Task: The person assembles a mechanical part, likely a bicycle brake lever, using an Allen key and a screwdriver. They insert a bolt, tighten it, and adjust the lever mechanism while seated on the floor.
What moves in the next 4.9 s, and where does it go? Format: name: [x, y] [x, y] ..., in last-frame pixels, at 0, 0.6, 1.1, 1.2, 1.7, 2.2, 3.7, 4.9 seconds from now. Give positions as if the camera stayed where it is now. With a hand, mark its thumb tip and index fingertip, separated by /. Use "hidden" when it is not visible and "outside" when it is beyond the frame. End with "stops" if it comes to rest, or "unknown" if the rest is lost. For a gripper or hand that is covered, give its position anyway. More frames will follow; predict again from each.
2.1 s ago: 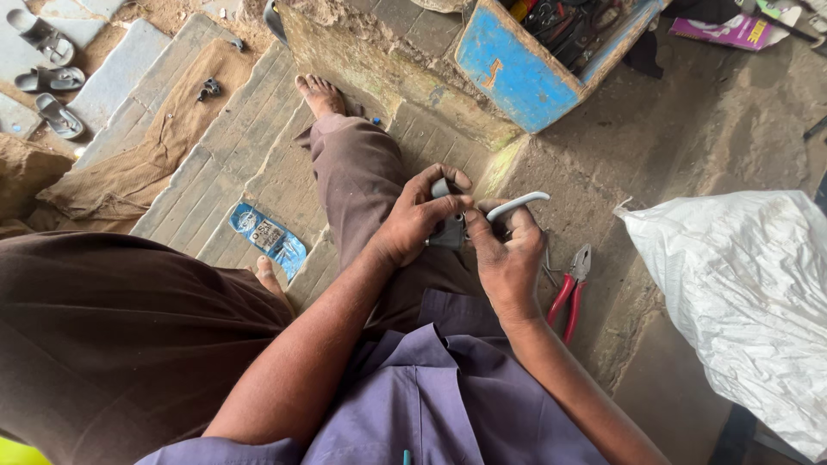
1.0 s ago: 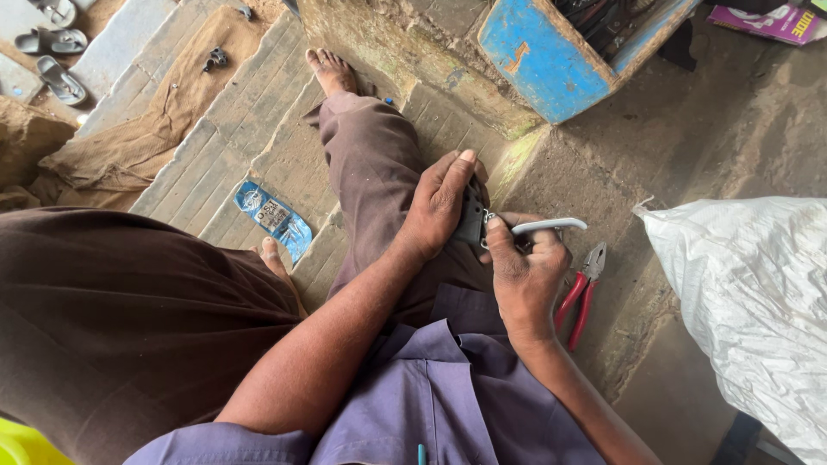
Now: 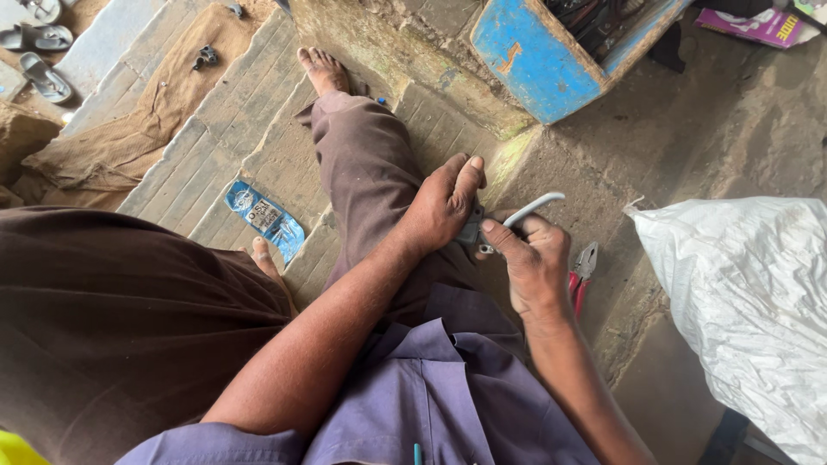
silver brake lever blade: [519, 214] [524, 208] [553, 209] [549, 207] [554, 208] [560, 208] [538, 203] [541, 203]
dark grey brake lever clamp housing: [470, 220] [461, 211] [471, 229] [470, 230] [465, 229] [466, 229] [460, 231] [463, 237]
small wire spring: hidden [480, 219] [512, 207] [508, 206] [509, 207] [503, 205] [498, 208] hidden
left hand: [478, 161]/[481, 185] [446, 147]/[462, 172] [502, 207]/[505, 204] [502, 208]/[505, 204] [498, 205]/[501, 199] [497, 196]/[493, 199] [493, 196]/[492, 206] [498, 203]/[494, 209]
right hand: [486, 223]/[486, 217] [490, 219]/[489, 214] [524, 208]/[522, 206] [521, 211]/[520, 208] [531, 211]/[527, 217] [548, 210]/[540, 208] [519, 213]/[511, 205] [524, 209]/[515, 207]

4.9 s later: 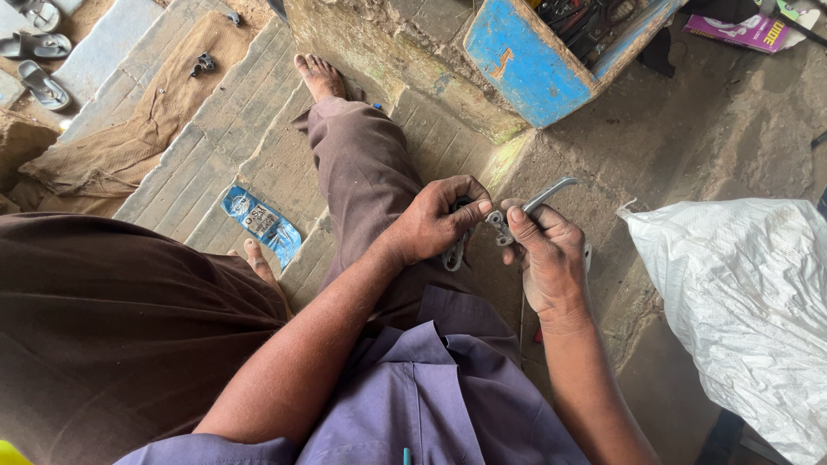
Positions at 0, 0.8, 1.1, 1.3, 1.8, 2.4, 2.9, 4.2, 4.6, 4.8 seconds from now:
silver brake lever blade: [531, 205] [534, 207] [548, 207] [547, 208] [536, 209] [545, 203] [545, 204] [519, 212] [523, 211] [517, 213]
dark grey brake lever clamp housing: [455, 240] [473, 208] [479, 211] [482, 211] [484, 189] [499, 194] [496, 199] [467, 229] [464, 227] [463, 221]
left hand: [488, 206]/[485, 212] [473, 215]/[490, 154] [481, 213]/[492, 159] [481, 209]/[493, 160] [470, 186]/[466, 177] [472, 217]/[486, 166] [471, 204]/[480, 166] [474, 193]/[483, 218] [474, 182]/[485, 216] [472, 176]/[483, 215]
right hand: [514, 211]/[505, 209] [512, 216]/[507, 212] [526, 210]/[520, 209] [521, 213]/[518, 210] [518, 213]/[509, 216] [527, 206]/[519, 213] [526, 209]/[518, 211] [495, 231]/[494, 231] [500, 222]/[501, 224] [496, 228]/[495, 225]

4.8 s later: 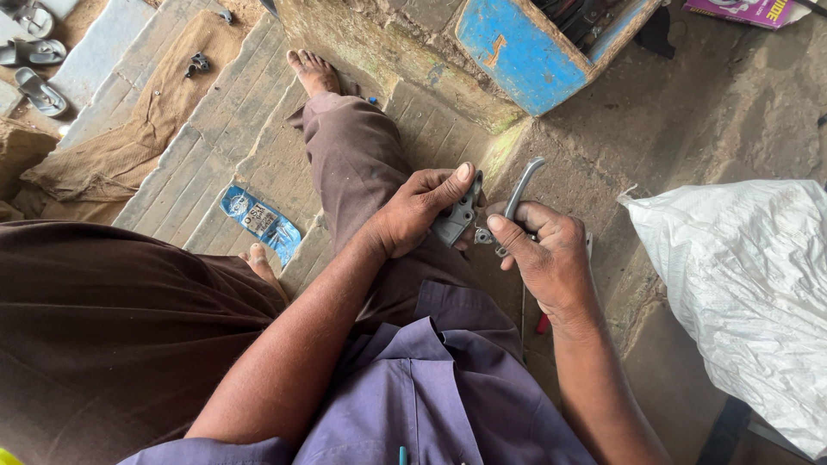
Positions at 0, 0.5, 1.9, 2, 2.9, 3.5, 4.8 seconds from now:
silver brake lever blade: [513, 203] [505, 202] [500, 193] [499, 190] [498, 183] [516, 178] [413, 76]
dark grey brake lever clamp housing: [459, 213] [463, 217] [466, 212] [465, 211] [463, 214] [468, 199] [367, 62]
left hand: [465, 166]/[479, 206] [478, 179]/[488, 177] [476, 239]/[482, 165] [476, 239]/[482, 165] [476, 249]/[479, 161] [477, 215]/[470, 166] [382, 66]/[369, 46]
right hand: [492, 220]/[492, 216] [482, 218]/[483, 225] [490, 202]/[484, 209] [491, 200]/[484, 207] [496, 178]/[478, 196] [505, 182]/[497, 203] [407, 86]/[414, 82]

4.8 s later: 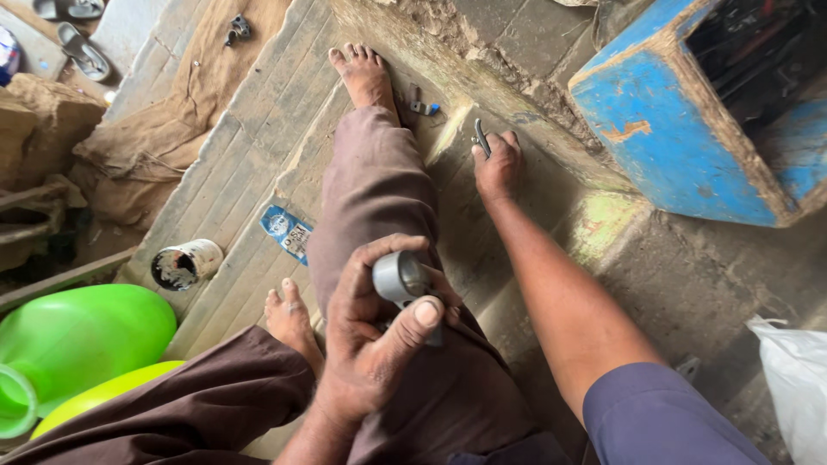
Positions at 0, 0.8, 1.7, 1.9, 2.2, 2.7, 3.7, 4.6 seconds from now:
silver brake lever blade: [482, 138] outside outside outside outside outside outside outside
dark grey brake lever clamp housing: [408, 287] [347, 443] outside outside outside outside outside outside
left hand: [429, 307]/[416, 246] outside/[356, 380] outside/[420, 459] outside outside outside outside outside
right hand: [473, 150]/[483, 146] outside outside outside outside outside outside outside

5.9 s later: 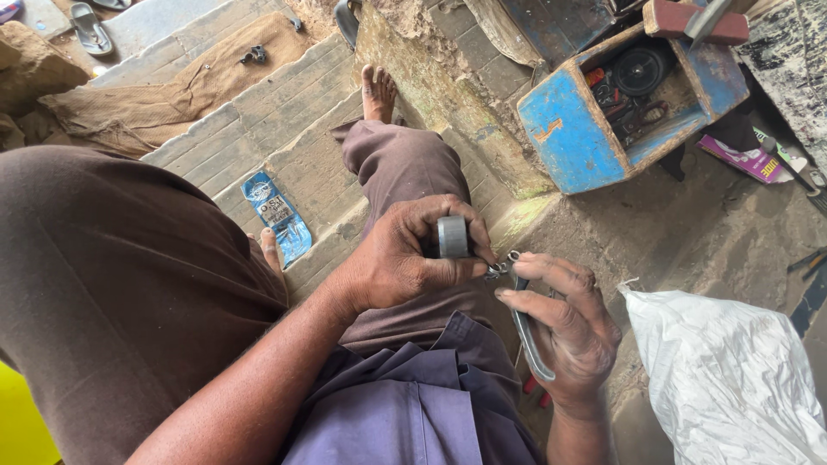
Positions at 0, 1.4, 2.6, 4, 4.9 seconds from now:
silver brake lever blade: [523, 325] [543, 265] [500, 260] [506, 246] [491, 243]
dark grey brake lever clamp housing: [452, 240] [431, 220] [455, 265] [450, 259] [463, 244]
small wire spring: [495, 270] [495, 262] hidden [469, 275] hidden
left hand: [481, 271]/[479, 251] [430, 184]/[462, 195] [485, 252]/[469, 235] [468, 222]/[484, 220] [473, 240]/[469, 219]
right hand: [495, 302]/[507, 296] [518, 277]/[528, 257] [475, 290]/[478, 273] [482, 277]/[485, 244] [470, 265]/[468, 246]

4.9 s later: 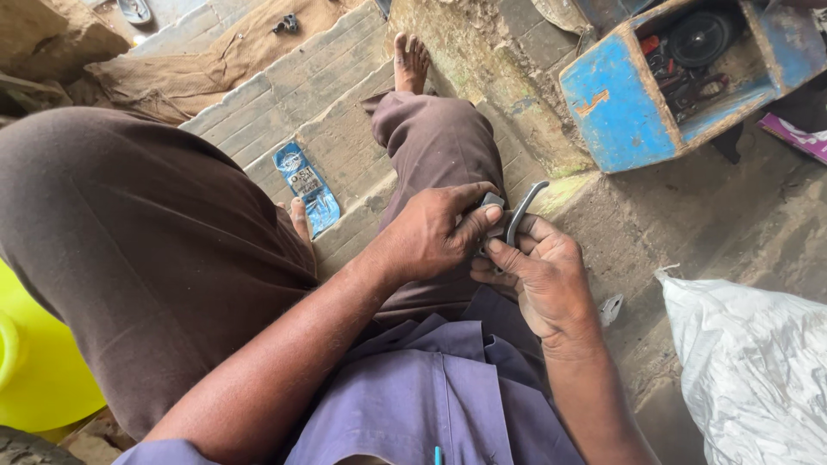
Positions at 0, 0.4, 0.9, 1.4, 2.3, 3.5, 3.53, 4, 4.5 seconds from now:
silver brake lever blade: [517, 218] [516, 215] [518, 211] [523, 210] [516, 202] [497, 187] [501, 195] [494, 205] [502, 220]
dark grey brake lever clamp housing: [487, 217] [488, 217] [492, 220] [491, 217] [489, 218] [465, 201] [467, 207] [462, 216] [468, 216]
left hand: [498, 212]/[495, 191] [497, 214]/[492, 183] [495, 222]/[487, 189] [492, 218]/[485, 187] [491, 231]/[491, 196] [474, 235]/[482, 160] [474, 238]/[485, 163] [460, 247]/[478, 175] [462, 253]/[488, 180]
right hand: [493, 240]/[492, 220] [499, 224]/[489, 220] [501, 216]/[500, 224] [522, 204]/[500, 215] [514, 196]/[490, 208] [513, 206]/[508, 188] [506, 210]/[501, 196] [502, 222]/[526, 180] [481, 257]/[490, 222]

